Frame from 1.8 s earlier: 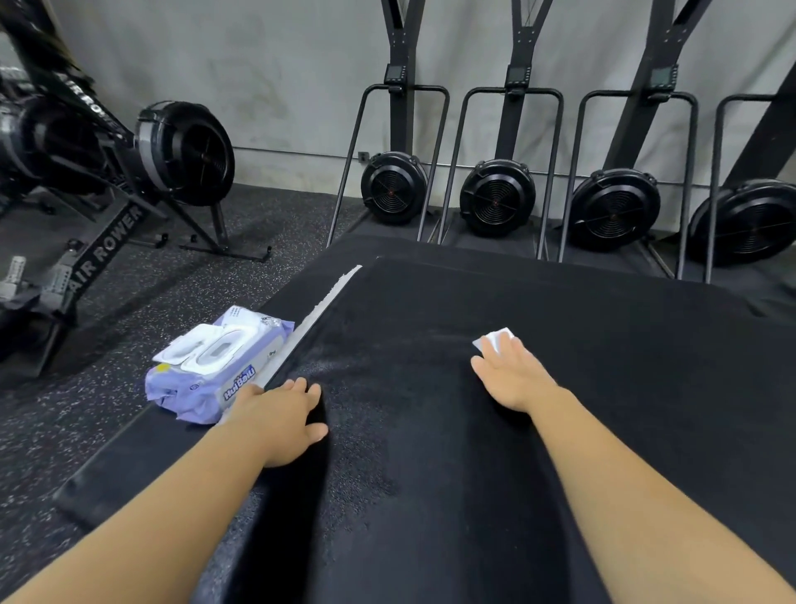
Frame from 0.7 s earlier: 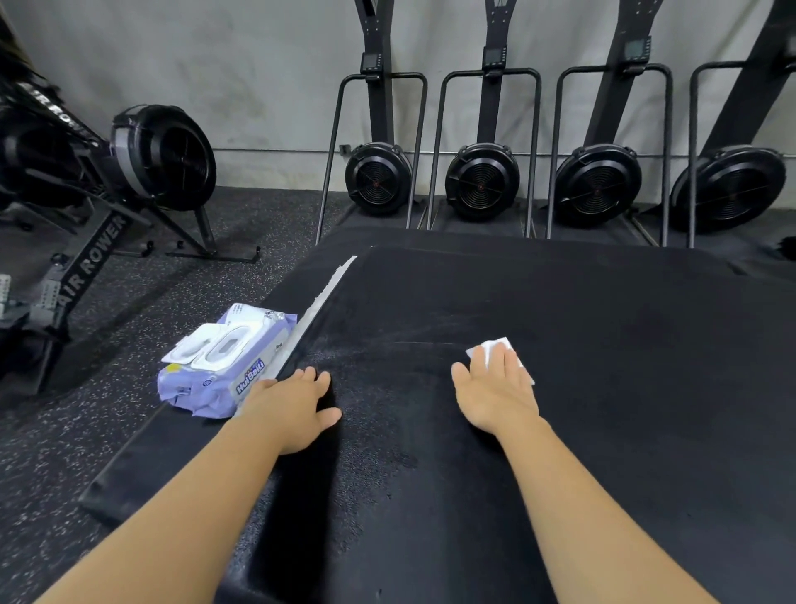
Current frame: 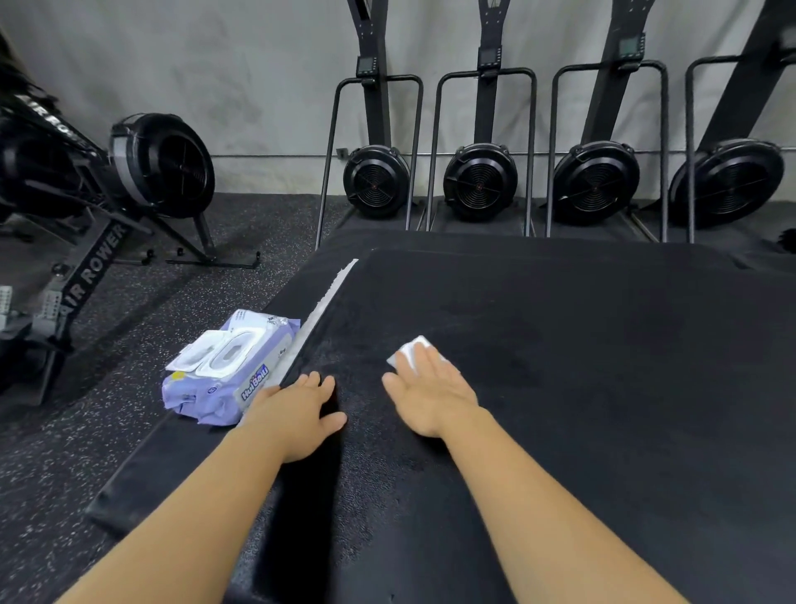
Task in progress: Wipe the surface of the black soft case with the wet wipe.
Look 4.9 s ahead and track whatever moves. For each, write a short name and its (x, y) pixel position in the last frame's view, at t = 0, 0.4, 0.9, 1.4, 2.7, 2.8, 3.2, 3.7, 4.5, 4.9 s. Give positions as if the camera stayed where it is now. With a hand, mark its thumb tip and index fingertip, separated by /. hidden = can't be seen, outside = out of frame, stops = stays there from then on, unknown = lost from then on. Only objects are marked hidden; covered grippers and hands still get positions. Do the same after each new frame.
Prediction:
white wet wipe: (414, 354) (495, 371) (381, 372) (492, 385) (355, 412) (361, 416) (523, 440) (350, 457) (378, 476) (428, 504)
left hand: (341, 409)/(332, 367) (342, 408)/(332, 366) (342, 409)/(332, 367) (342, 409)/(332, 369) (296, 471)/(296, 442) (305, 486)/(305, 456) (305, 495)/(307, 447) (299, 493)/(308, 444) (303, 497)/(306, 445) (284, 496)/(302, 445)
right hand: (392, 371)/(392, 355) (450, 384)/(463, 364) (362, 392)/(360, 369) (448, 405)/(462, 380) (309, 448)/(328, 406) (334, 450)/(338, 415) (501, 477)/(491, 447) (304, 504)/(319, 449) (322, 535)/(347, 465) (406, 562)/(396, 502)

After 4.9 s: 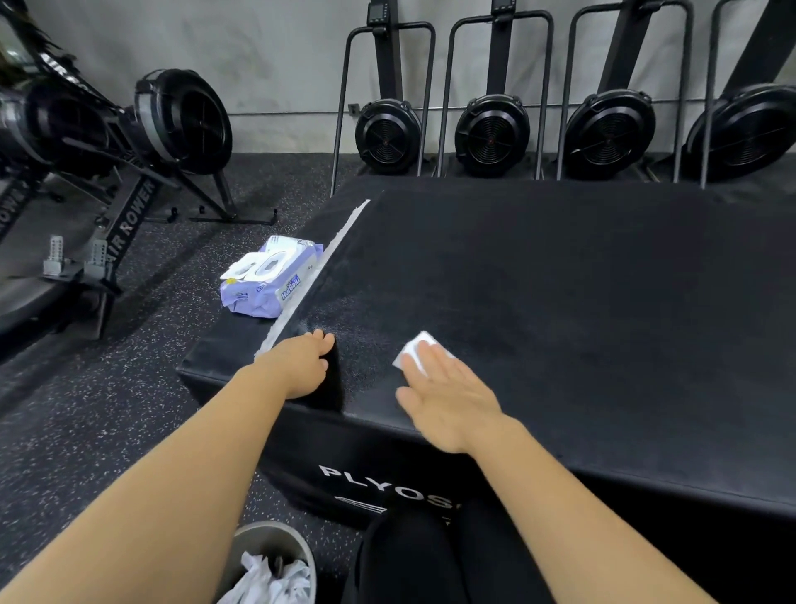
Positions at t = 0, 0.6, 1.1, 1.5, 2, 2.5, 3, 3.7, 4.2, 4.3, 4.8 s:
white wet wipe: (422, 351) (353, 354) (468, 367) (356, 379) (474, 401) (348, 389) (504, 432) (564, 437) (453, 389) (437, 383) (603, 411)
left hand: (317, 357)/(329, 328) (280, 363)/(297, 334) (294, 385)/(301, 366) (295, 387)/(296, 373) (295, 386)/(296, 371) (289, 387)/(295, 377) (343, 383)/(303, 398) (373, 375)/(370, 361) (367, 377)/(375, 349) stops
right hand: (405, 381)/(399, 354) (316, 391)/(333, 351) (451, 400)/(441, 379) (319, 422)/(334, 374) (461, 448)/(446, 414) (317, 443)/(326, 383) (480, 495)/(476, 421) (554, 495)/(533, 435) (416, 433)/(428, 381) (405, 423)/(414, 372) (554, 437)/(563, 402)

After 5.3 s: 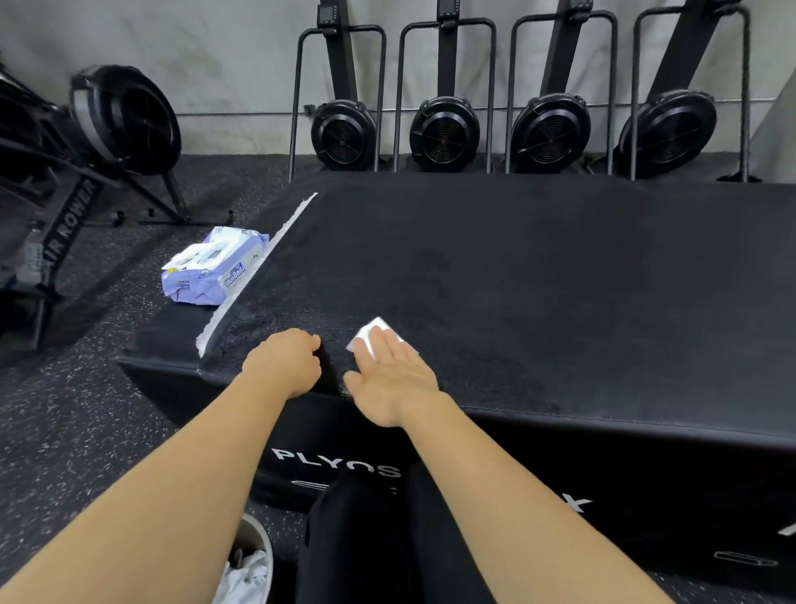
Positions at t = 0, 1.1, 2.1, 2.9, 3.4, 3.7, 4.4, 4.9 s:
white wet wipe: (376, 336) (482, 314) (497, 302) (478, 289) (391, 299) (449, 284) (390, 284) (501, 270)
left hand: (309, 354)/(315, 340) (310, 353)/(315, 330) (311, 356)/(315, 331) (306, 354)/(312, 346) (310, 348)/(313, 352) (315, 340)/(318, 343) (321, 334)/(324, 336) (379, 306)/(348, 283)
right hand: (353, 367)/(357, 336) (464, 336)/(458, 321) (482, 325)/(478, 307) (464, 311)/(458, 293) (362, 322)/(369, 300) (438, 305)/(428, 293) (371, 305)/(373, 286) (478, 287)/(482, 275)

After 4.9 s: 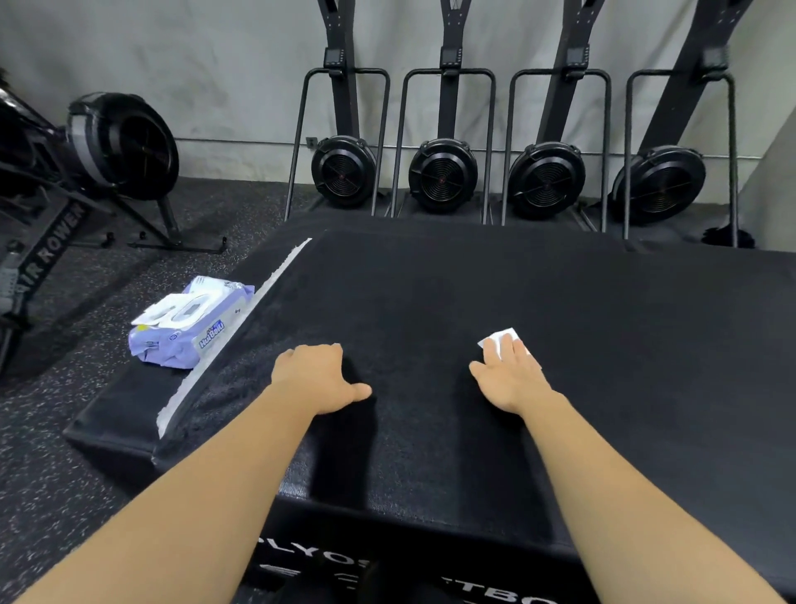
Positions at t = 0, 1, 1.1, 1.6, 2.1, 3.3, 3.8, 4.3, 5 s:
white wet wipe: (502, 344) (489, 330) (452, 325) (459, 311) (415, 309) (370, 302) (497, 285) (402, 280) (411, 271)
left hand: (368, 383)/(335, 352) (380, 397)/(344, 337) (380, 397)/(343, 337) (380, 397)/(343, 333) (381, 397)/(344, 340) (379, 398)/(343, 349) (398, 341)/(361, 305) (403, 327)/(364, 279) (407, 328)/(378, 284)
right hand: (477, 363)/(482, 346) (455, 339)/(469, 324) (417, 337)/(433, 319) (445, 330)/(442, 317) (381, 325)/(401, 319) (354, 316)/(355, 305) (474, 298)/(480, 287) (390, 291)/(386, 283) (390, 278)/(395, 274)

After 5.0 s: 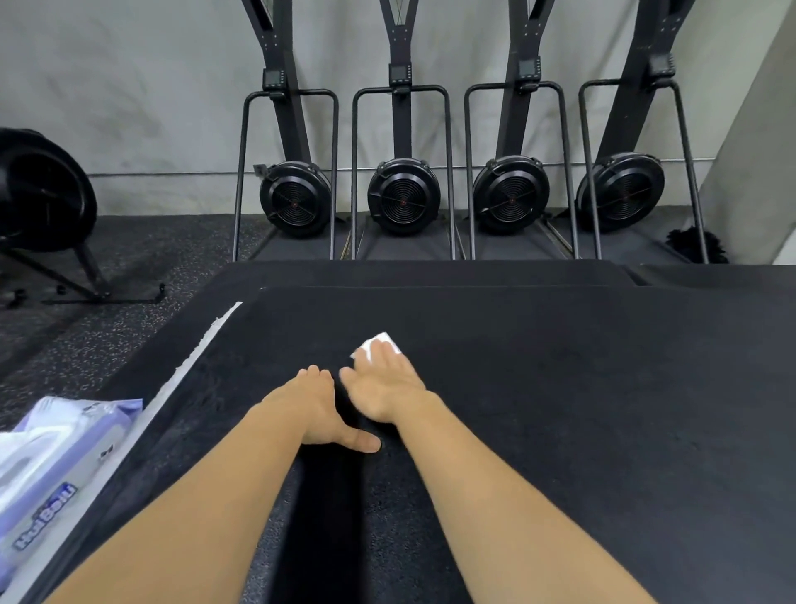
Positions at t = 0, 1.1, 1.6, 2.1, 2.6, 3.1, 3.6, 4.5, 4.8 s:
white wet wipe: (377, 347) (341, 331) (480, 308) (356, 308) (449, 294) (370, 293) (436, 296) (533, 284) (463, 304)
left hand: (377, 448)/(332, 370) (378, 450)/(333, 377) (379, 451)/(326, 376) (379, 450)/(344, 358) (379, 447)/(344, 356) (378, 450)/(347, 354) (379, 447)/(345, 355) (442, 416)/(419, 345) (442, 416)/(419, 344)
right hand: (346, 365)/(355, 352) (331, 342)/(333, 358) (453, 318)/(458, 309) (344, 322)/(340, 318) (422, 303)/(432, 297) (360, 306)/(355, 312) (411, 309)/(416, 304) (518, 294)/(517, 286) (444, 319)/(440, 313)

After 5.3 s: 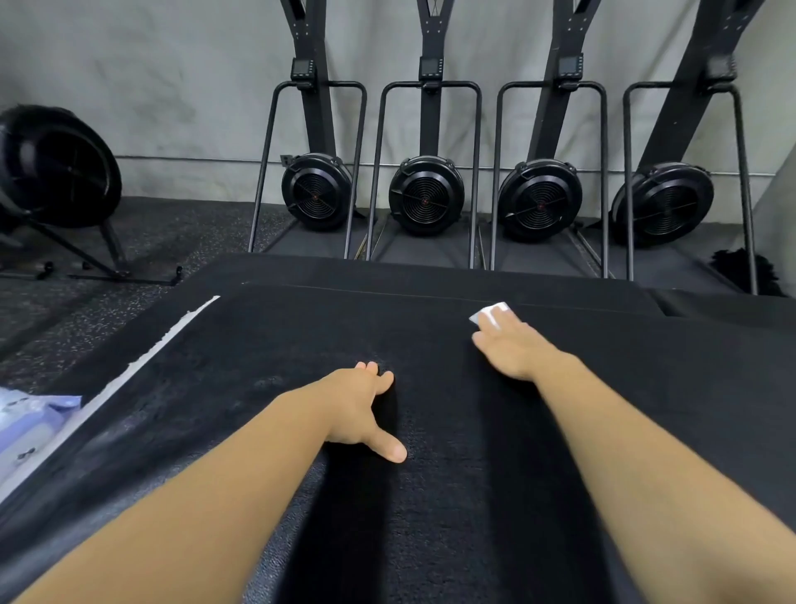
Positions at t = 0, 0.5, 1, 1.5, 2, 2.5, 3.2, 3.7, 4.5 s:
white wet wipe: (491, 315) (442, 342) (516, 327) (421, 382) (554, 340) (424, 401) (510, 388) (469, 412) (409, 465)
left hand: (404, 453)/(393, 362) (404, 454)/(392, 363) (403, 453)/(394, 365) (402, 455)/(392, 366) (401, 454)/(391, 365) (400, 451)/(386, 368) (405, 442)/(389, 378) (357, 481)/(343, 425) (376, 584)/(341, 465)
right hand: (477, 332)/(469, 319) (417, 363)/(418, 348) (501, 343)/(492, 332) (395, 412)/(399, 380) (533, 359)/(529, 343) (400, 431)/(404, 394) (481, 413)/(485, 389) (454, 448)/(441, 420) (387, 510)/(385, 461)

